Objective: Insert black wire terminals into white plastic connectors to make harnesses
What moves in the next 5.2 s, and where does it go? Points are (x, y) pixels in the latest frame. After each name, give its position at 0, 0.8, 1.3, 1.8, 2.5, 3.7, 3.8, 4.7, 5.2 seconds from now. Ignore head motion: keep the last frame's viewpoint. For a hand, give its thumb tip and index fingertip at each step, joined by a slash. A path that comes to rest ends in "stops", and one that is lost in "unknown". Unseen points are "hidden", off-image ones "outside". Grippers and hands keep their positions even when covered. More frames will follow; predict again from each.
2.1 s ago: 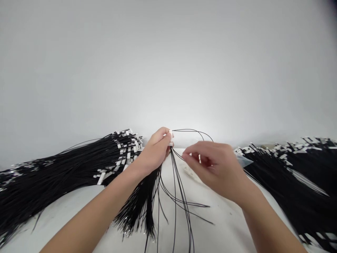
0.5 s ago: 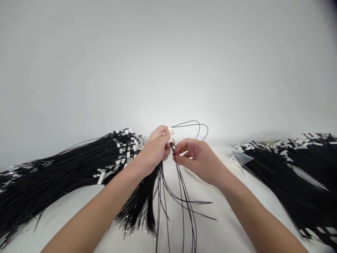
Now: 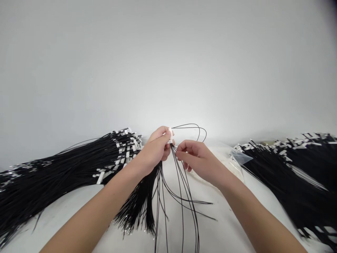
white plastic connector: (171, 132) (172, 134) (173, 135) (175, 135) (178, 139) (171, 137) (171, 137) (172, 138) (175, 138)
left hand: (174, 131)/(172, 139) (174, 134)/(173, 139) (174, 134)/(174, 139) (177, 135)/(175, 143) (180, 139)/(178, 146) (175, 137)/(171, 143) (175, 137)/(171, 143) (174, 138)/(172, 143) (179, 138)/(176, 143)
right hand: (178, 153)/(179, 158) (298, 101)/(279, 102) (211, 135)/(209, 134) (197, 140)/(197, 143) (196, 141)/(192, 140) (186, 156)/(182, 163) (186, 157)/(182, 161) (246, 111)/(234, 112) (195, 150)/(193, 158)

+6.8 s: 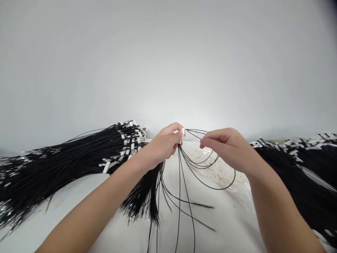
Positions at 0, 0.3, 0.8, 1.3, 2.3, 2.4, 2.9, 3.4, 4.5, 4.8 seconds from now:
white plastic connector: (183, 132) (183, 132) (184, 132) (184, 133) (186, 133) (187, 133) (180, 129) stops
black wire harness: (187, 158) (187, 158) (187, 159) (187, 159) (187, 161) (187, 161) (185, 151) (184, 150) (188, 154) (188, 154)
right hand: (206, 144)/(203, 152) (206, 144)/(204, 151) (206, 144)/(204, 152) (206, 142)/(206, 151) (200, 137)/(199, 141) (200, 137)/(199, 141) (200, 150)/(194, 155) (196, 155)/(190, 162) (213, 140)/(215, 139) (209, 137)/(210, 138)

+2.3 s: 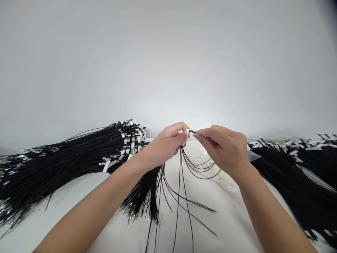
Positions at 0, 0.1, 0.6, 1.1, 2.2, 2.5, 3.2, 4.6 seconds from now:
white plastic connector: (187, 133) (188, 133) (181, 128) stops
black wire harness: (187, 161) (187, 161) (185, 151) (185, 149) (189, 154) stops
right hand: (201, 137)/(200, 141) (201, 137)/(200, 141) (201, 150)/(195, 154) (196, 155)/(191, 162) (214, 140)/(216, 139) (210, 137)/(211, 138) (213, 135)/(215, 137) (213, 134)/(211, 137)

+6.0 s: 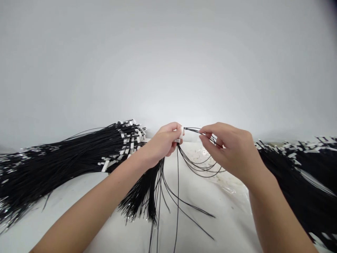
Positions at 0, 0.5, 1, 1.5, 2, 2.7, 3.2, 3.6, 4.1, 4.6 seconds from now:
black wire harness: (187, 159) (187, 163) (187, 163) (182, 150) (188, 153) (190, 156) (191, 157) (190, 157) (192, 163) (191, 160)
right hand: (206, 138)/(203, 136) (200, 136)/(199, 136) (197, 137)/(197, 137) (185, 163)/(182, 165) (233, 115)/(229, 118) (211, 137)/(208, 137) (210, 140)/(207, 144) (207, 137)/(204, 137) (200, 137)/(199, 137) (199, 136)/(198, 132)

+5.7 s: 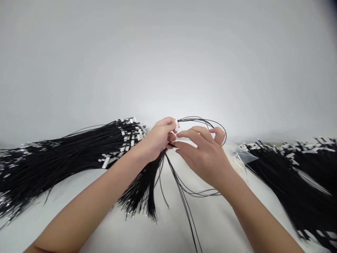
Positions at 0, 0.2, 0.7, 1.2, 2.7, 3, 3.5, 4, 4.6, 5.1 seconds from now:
white plastic connector: (176, 124) (175, 123) (175, 121) (173, 118) (170, 116) (172, 118) (172, 117) (171, 117) (168, 118) (173, 120)
black wire harness: (184, 149) (189, 145) (191, 144) (191, 142) (194, 145) (195, 149) (195, 148) (193, 146) (187, 139) (188, 146)
left hand: (181, 125)/(179, 130) (179, 123)/(177, 128) (177, 122)/(177, 126) (176, 119)/(175, 124) (172, 116)/(172, 119) (174, 118)/(174, 120) (173, 118)/(174, 120) (173, 118)/(172, 121) (172, 120)/(171, 122) (176, 121)/(174, 126)
right hand: (188, 145)/(178, 147) (182, 155)/(180, 158) (175, 156)/(175, 162) (176, 154)/(173, 157) (172, 155)/(172, 160) (172, 154)/(172, 159) (172, 153)/(173, 156) (174, 153)/(170, 155) (194, 158)/(193, 155) unknown

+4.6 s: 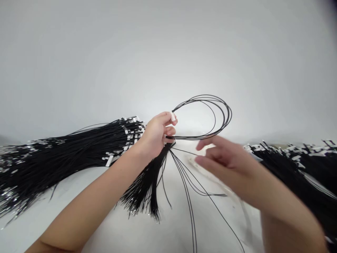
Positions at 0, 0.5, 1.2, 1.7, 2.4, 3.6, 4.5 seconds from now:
white plastic connector: (173, 117) (178, 119) (187, 125) (189, 126) (189, 127) (190, 127) (181, 124)
black wire harness: (192, 138) (193, 146) (198, 153) (195, 153) (195, 153) (195, 153) (190, 146)
left hand: (177, 119)/(175, 121) (181, 120)/(179, 125) (189, 124)/(188, 132) (190, 125)/(189, 133) (189, 126)/(191, 134) (191, 125)/(193, 133) (185, 125)/(183, 128)

